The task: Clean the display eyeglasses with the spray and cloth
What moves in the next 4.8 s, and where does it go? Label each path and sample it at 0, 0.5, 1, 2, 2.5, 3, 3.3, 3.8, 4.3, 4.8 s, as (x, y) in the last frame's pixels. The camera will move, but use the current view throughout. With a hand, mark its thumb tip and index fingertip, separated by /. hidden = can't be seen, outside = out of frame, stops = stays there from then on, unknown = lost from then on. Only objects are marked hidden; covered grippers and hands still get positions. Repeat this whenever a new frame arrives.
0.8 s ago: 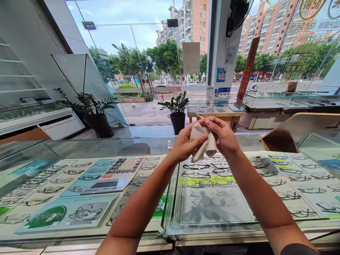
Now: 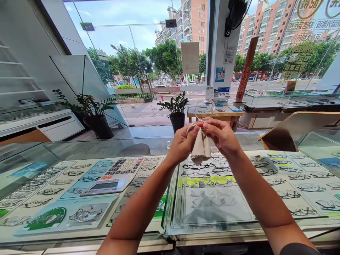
beige cleaning cloth: (200, 145) (200, 145) (200, 142) (186, 131) (188, 133) (188, 133) (187, 135) (187, 136) (186, 135) (187, 130)
thin metal-framed eyeglasses: (202, 120) (203, 120) (202, 119) (199, 135) (197, 135) (197, 135) (196, 138) (196, 140) (195, 139) (203, 131)
left hand: (200, 128)/(206, 127) (200, 129)/(206, 130) (200, 126)/(204, 131) (189, 123)/(193, 123) (195, 125)/(192, 126) (196, 131)/(191, 124) (190, 121)/(189, 128) (188, 120)/(186, 129) (193, 123)/(188, 129) (182, 115)/(185, 120)
right hand: (203, 125)/(199, 124) (203, 125)/(200, 124) (202, 124)/(200, 124) (197, 134)/(196, 138) (195, 136)/(198, 141) (197, 133)/(199, 137) (194, 137)/(199, 142) (193, 138)/(198, 143) (193, 138)/(195, 143) (203, 128)/(203, 131)

